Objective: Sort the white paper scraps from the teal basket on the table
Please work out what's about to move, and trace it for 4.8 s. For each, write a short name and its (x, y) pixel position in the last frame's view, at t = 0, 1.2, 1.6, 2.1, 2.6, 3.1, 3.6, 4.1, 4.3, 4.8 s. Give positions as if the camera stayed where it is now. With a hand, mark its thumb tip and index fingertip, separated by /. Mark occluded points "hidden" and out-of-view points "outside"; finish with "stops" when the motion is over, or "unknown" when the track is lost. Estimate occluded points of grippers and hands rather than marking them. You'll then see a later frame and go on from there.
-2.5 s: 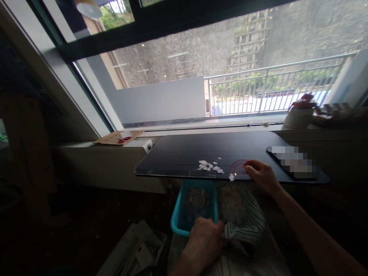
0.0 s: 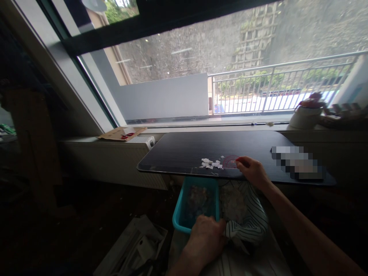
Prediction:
red transparent protractor: (231, 162) (224, 162) (223, 162) (222, 163) (229, 160) (227, 161) (223, 162) (223, 163) (223, 162) (217, 167)
right hand: (237, 163)/(236, 163) (230, 163)/(229, 162) (228, 163)/(228, 162) (228, 163)/(227, 163) (233, 161)/(233, 160) (233, 162)/(232, 161) (228, 162)/(225, 161) (227, 163)/(227, 162) (228, 163)/(226, 162) (223, 167)/(222, 166)

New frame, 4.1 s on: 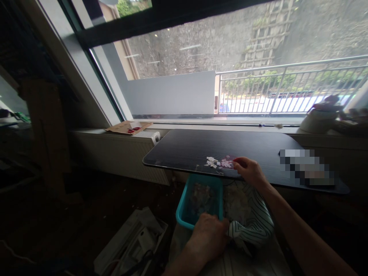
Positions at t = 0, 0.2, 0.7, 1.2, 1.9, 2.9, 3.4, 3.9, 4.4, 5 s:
red transparent protractor: (228, 163) (228, 162) (222, 166) (237, 158) (245, 161) (241, 163) (246, 163) (245, 161) (239, 161) (232, 163)
right hand: (233, 163)/(232, 162) (234, 163)/(232, 161) (229, 167)/(227, 165) (241, 160)/(240, 159) (249, 161)/(247, 161) (247, 163)/(244, 163) (253, 163)/(251, 162) (250, 161)/(248, 160) (244, 162)/(242, 161) (237, 165)/(236, 164)

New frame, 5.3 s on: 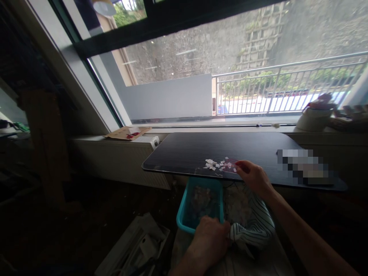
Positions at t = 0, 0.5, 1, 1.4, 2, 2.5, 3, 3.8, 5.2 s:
red transparent protractor: (231, 166) (223, 167) (220, 170) (233, 164) (247, 163) (243, 160) (245, 165) (249, 166) (244, 166)
left hand: (229, 238)/(226, 234) (229, 239)/(226, 234) (228, 239)/(226, 235) (227, 238)/(226, 235) (224, 238)/(224, 232) (221, 238)/(222, 232) (223, 239)/(223, 231) (223, 237)/(222, 232) (222, 236)/(222, 232)
right hand: (235, 167)/(234, 165) (231, 169)/(229, 166) (226, 172)/(224, 170) (240, 166)/(237, 164) (255, 162)/(251, 162) (249, 161)/(246, 160) (251, 165)/(246, 164) (255, 165)/(251, 167) (252, 165)/(248, 165)

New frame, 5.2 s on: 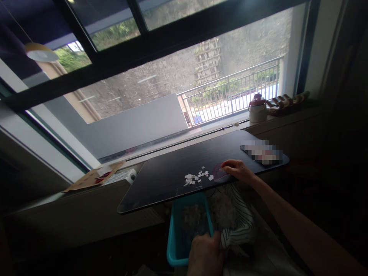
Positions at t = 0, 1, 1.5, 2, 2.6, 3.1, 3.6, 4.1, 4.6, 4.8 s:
white paper scrap: (211, 177) (213, 182) (213, 182) (213, 182) (213, 182) (213, 182) (213, 182) (213, 182) (215, 184) (214, 185)

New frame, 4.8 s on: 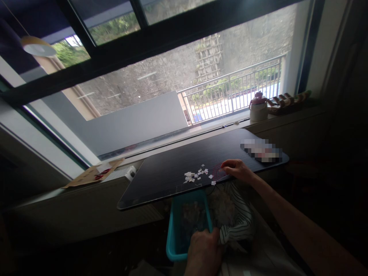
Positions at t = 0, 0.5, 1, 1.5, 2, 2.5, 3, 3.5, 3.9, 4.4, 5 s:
red transparent protractor: (219, 170) (218, 168) (218, 170) (219, 171) (216, 164) (211, 166) (211, 164) (200, 169) (197, 171) (200, 168) (201, 169)
white paper scrap: (210, 176) (210, 176) (213, 181) (215, 183) hidden hidden hidden hidden hidden hidden hidden
left hand: (217, 246)/(218, 243) (217, 247)/(218, 243) (218, 246)/(218, 243) (217, 246)/(218, 242) (219, 247)/(219, 242) (223, 248)/(221, 242) (225, 251)/(221, 244) (225, 251)/(222, 241) (224, 251)/(221, 242) (224, 248)/(221, 242) (223, 247)/(222, 243)
right hand: (225, 169)/(221, 170) (222, 167)/(221, 167) (223, 168)/(221, 169) (224, 169)/(221, 170) (219, 162)/(218, 162) (215, 164)/(214, 164) (215, 163)/(214, 162) (202, 165)/(201, 165) (201, 168)/(200, 167) (203, 166)/(203, 166) (205, 167)/(205, 167)

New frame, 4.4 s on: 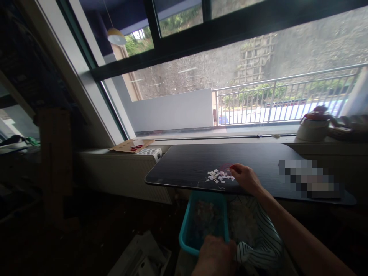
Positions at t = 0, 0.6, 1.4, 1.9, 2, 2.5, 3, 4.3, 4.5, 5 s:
red transparent protractor: (226, 171) (227, 171) (233, 178) (241, 182) (245, 183) (246, 183) (245, 173) (247, 174) (251, 178) (254, 178)
white paper scrap: hidden hidden hidden (233, 176) (233, 176) (233, 176) (233, 176) (237, 182) (236, 182) (240, 184)
right hand: (230, 169)/(229, 169) (233, 172)/(232, 171) (241, 177)/(238, 176) (248, 181)/(246, 181) (251, 183)/(249, 184) (252, 183)/(250, 182) (253, 176)/(250, 174) (253, 174)/(251, 174) (258, 177)/(255, 177) (260, 178)/(258, 178)

